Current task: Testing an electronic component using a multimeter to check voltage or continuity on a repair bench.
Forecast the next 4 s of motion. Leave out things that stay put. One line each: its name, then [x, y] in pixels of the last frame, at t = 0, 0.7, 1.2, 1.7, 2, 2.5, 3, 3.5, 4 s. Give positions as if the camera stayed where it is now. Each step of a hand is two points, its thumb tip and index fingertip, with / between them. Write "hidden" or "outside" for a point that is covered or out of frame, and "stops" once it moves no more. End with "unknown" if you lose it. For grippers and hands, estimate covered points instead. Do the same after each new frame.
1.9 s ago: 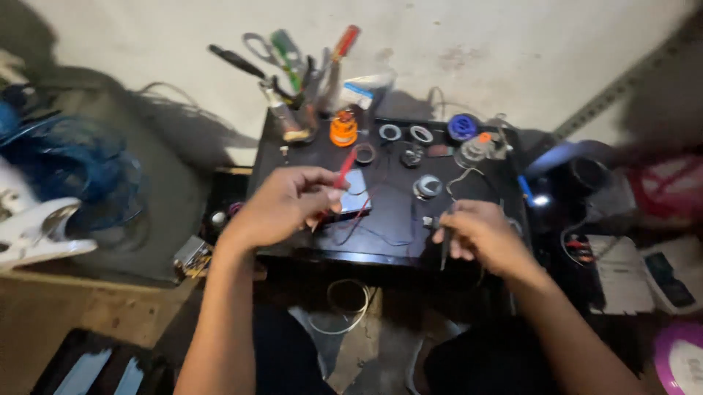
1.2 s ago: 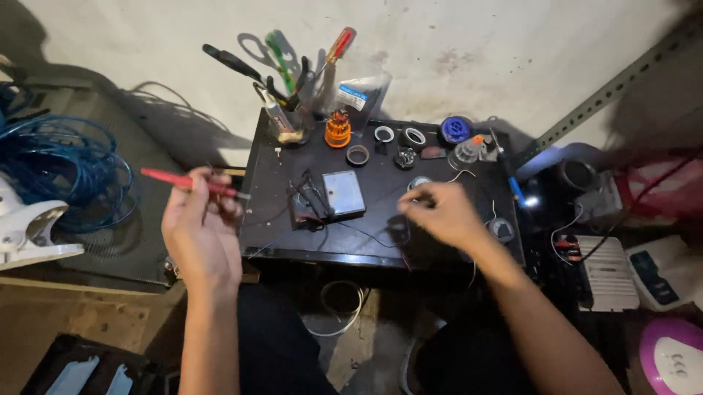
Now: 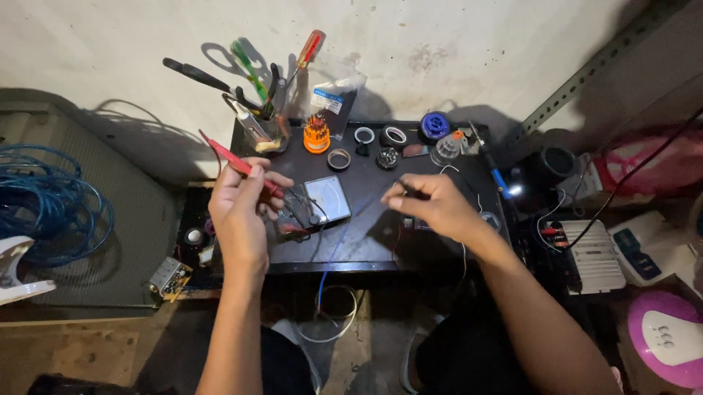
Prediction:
red multimeter probe: [247, 170] [287, 176] [289, 180] [296, 179] [294, 180] [272, 177] [277, 173] [274, 173] [272, 175]
black multimeter probe: [413, 192] [426, 162] [431, 162] [430, 162] [426, 163] [418, 155] [395, 154] [389, 159] [389, 158]
thin blue wire: [335, 250] [359, 161] [362, 163] [362, 170] [360, 171] [353, 256] [369, 271] [365, 275] [362, 279]
left hand: [255, 167]/[264, 164] [297, 177]/[307, 180] [310, 184]/[314, 190] [318, 185]/[318, 190] [315, 186]/[314, 187] [290, 180]/[294, 183] [299, 181]/[299, 186] [294, 180]/[297, 187] [291, 182]/[295, 188]
right hand: [388, 200]/[384, 201] [411, 170]/[406, 162] [415, 167]/[409, 159] [415, 169]/[408, 161] [411, 169]/[407, 159] [413, 165]/[404, 153] [388, 155]/[389, 155] [380, 157]/[384, 156] [380, 158]/[383, 155]

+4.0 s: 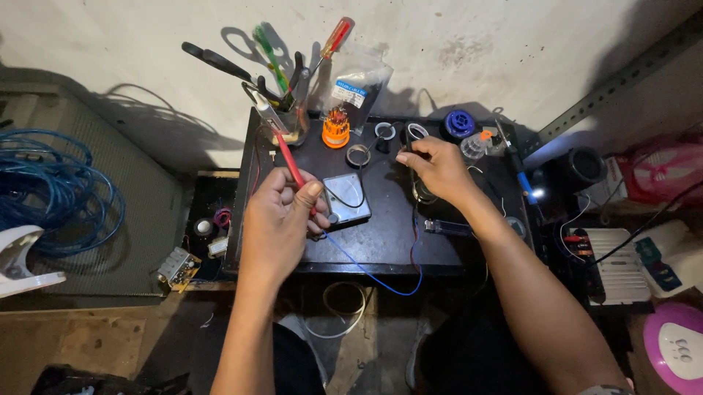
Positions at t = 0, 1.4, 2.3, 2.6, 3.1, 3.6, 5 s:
red multimeter probe: [295, 172] [297, 173] [319, 177] [325, 178] [331, 180] stops
black multimeter probe: [411, 156] [411, 155] [405, 213] [412, 206] [416, 203] [412, 204] [428, 179]
thin blue wire: [393, 290] [391, 295] [419, 284] [427, 279] [438, 271] [441, 273] [418, 294]
left hand: [316, 181]/[318, 186] [319, 182]/[320, 187] [344, 184]/[338, 187] [349, 185]/[343, 186] [356, 194]/[347, 188] [364, 197]/[352, 187] [360, 191]/[349, 186]
right hand: [401, 155]/[404, 152] [402, 152]/[404, 150] [361, 237]/[357, 228] [369, 229]/[365, 219] [378, 221]/[369, 215] [378, 218]/[367, 216] [405, 210]/[391, 182]

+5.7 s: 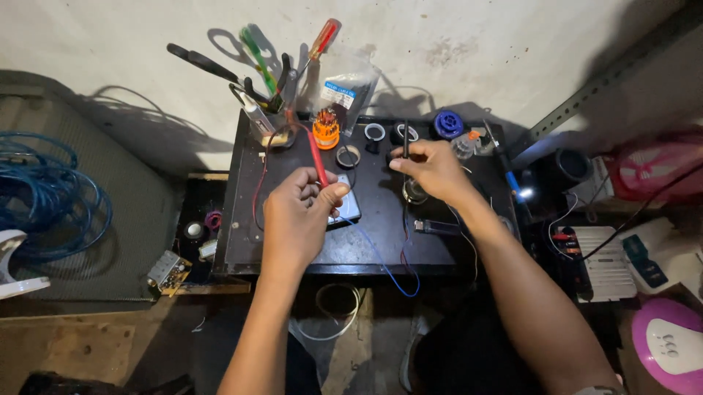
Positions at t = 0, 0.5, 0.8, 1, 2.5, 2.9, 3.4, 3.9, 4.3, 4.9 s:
red multimeter probe: [321, 171] [320, 170] [320, 171] [318, 171] [316, 172] [316, 173] [315, 172] [324, 174] [331, 178] [339, 174]
black multimeter probe: [405, 151] [397, 155] [396, 154] [396, 154] [399, 151] [400, 151] [400, 147] [370, 181] [376, 179] [347, 195]
thin blue wire: [399, 287] [397, 287] [397, 288] [396, 289] [394, 292] [393, 292] [393, 292] [398, 292] [369, 312] [352, 313]
left hand: [347, 184]/[335, 181] [347, 184]/[335, 180] [346, 184]/[335, 181] [345, 185]/[334, 182] [344, 186]/[332, 183] [343, 186]/[331, 182] [342, 186]/[331, 181] [351, 190]/[337, 184] [355, 189]/[343, 185] [357, 186]/[350, 181]
right hand: [390, 168]/[392, 156] [391, 171]/[392, 162] [389, 171]/[390, 161] [387, 169]/[389, 159] [387, 161]/[387, 152] [388, 158]/[388, 149] [390, 160]/[388, 154] [357, 187]/[362, 210] [372, 179]/[375, 195] [361, 193]/[368, 188]

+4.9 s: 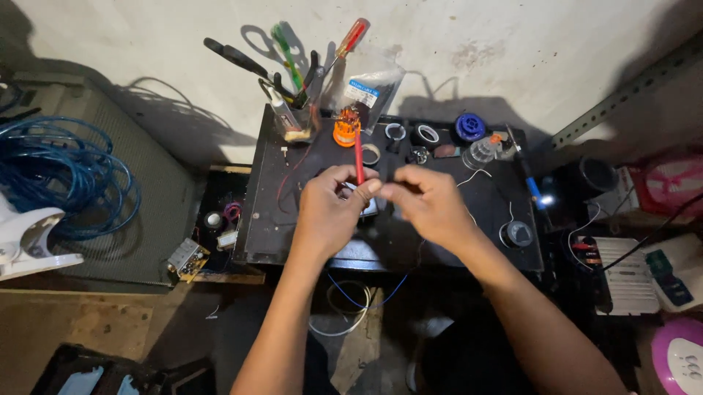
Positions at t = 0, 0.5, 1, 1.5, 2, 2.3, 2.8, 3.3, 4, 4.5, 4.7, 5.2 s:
red multimeter probe: [360, 170] [306, 162] [301, 160] [329, 166] [349, 166] [366, 161] [376, 186] [372, 184] [374, 189] [374, 193] [374, 193] [380, 205]
black multimeter probe: [368, 191] [334, 181] [328, 180] [355, 192] [410, 163] [408, 161] [388, 157] [374, 146] [368, 158] [365, 162] [362, 165] [373, 178]
thin blue wire: [367, 307] [360, 307] [413, 280] [415, 194] [423, 156] [425, 169] [424, 147] [408, 197] [401, 213] [399, 211] [399, 211] [423, 301]
left hand: [378, 182]/[371, 178] [330, 170]/[326, 169] [322, 168]/[320, 169] [352, 174]/[349, 175] [368, 175]/[335, 150] [394, 184]/[397, 173] [400, 188]/[394, 180] [386, 182]/[390, 174] [394, 187]/[392, 190] [395, 191]/[387, 184] [401, 193]/[391, 188] [410, 209]/[402, 198]
right hand: [381, 190]/[387, 186] [369, 215]/[388, 223] [335, 271]/[338, 266] [385, 204]/[386, 189] [403, 176]/[405, 170] [403, 183]/[408, 178] [430, 162]/[411, 167] [413, 206]/[429, 230] [404, 210]/[442, 235] [394, 213]/[433, 236] [398, 214]/[425, 238] [388, 177]/[390, 191]

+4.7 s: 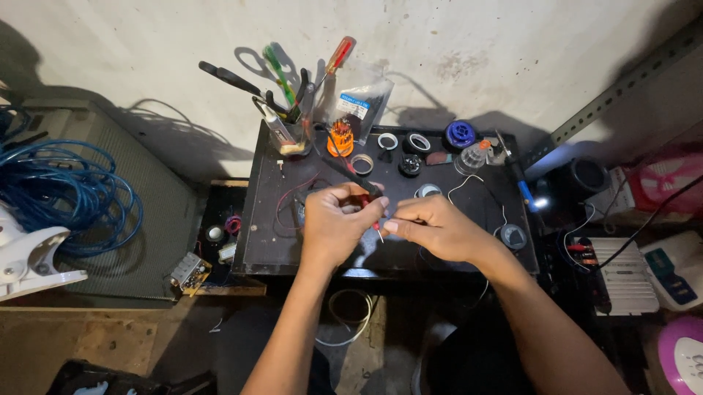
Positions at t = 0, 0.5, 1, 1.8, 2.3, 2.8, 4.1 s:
red multimeter probe: [365, 202] [373, 213] [368, 187] [414, 171] [412, 164] [395, 190] [400, 185]
black multimeter probe: [353, 176] [364, 187] [367, 189] [352, 188] [325, 182] [364, 220] [374, 181]
thin blue wire: [389, 218] [416, 306] [402, 306] [396, 301] [382, 291] [389, 308] [385, 303]
left hand: [391, 200]/[381, 196] [400, 216]/[392, 206] [393, 217]/[389, 205] [384, 214]/[380, 210] [359, 205]/[354, 204] [379, 227]/[379, 223] [380, 226]/[364, 177]
right hand: [387, 221]/[415, 244] [380, 186]/[382, 199] [371, 185]/[366, 187] [410, 151]/[408, 148] [413, 143]/[406, 140] [363, 209]/[368, 199] [366, 194]/[375, 196]

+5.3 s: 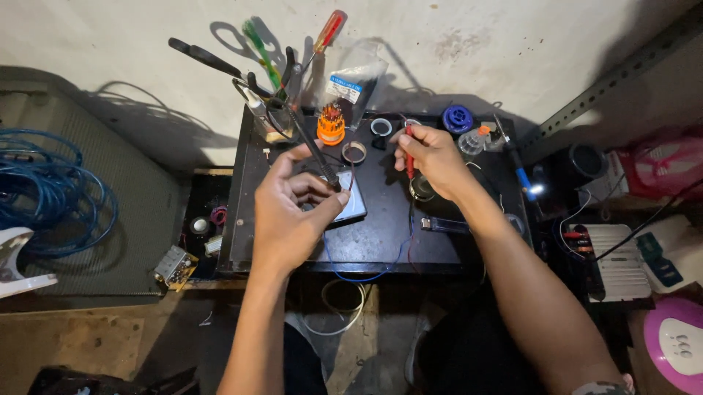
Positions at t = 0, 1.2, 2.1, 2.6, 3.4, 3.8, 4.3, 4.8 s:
red multimeter probe: [410, 160] [408, 160] [422, 163] [429, 180] [425, 182] [425, 182] [436, 175] [448, 224]
black multimeter probe: [316, 154] [313, 153] [295, 145] [295, 149] [294, 148] [294, 148] [295, 149] [289, 153]
left hand: [340, 199]/[317, 147] [338, 198]/[314, 148] [330, 192]/[300, 136] [328, 189]/[298, 136] [326, 189]/[297, 139] [327, 189]/[298, 139] [326, 191]/[297, 137] [318, 192]/[290, 143]
right hand: [401, 138]/[394, 138] [399, 140]/[391, 140] [419, 140]/[410, 143] [425, 170]/[421, 170] [420, 175]/[413, 175] [420, 175]/[414, 175] [435, 166]/[431, 170] [443, 228]/[443, 226]

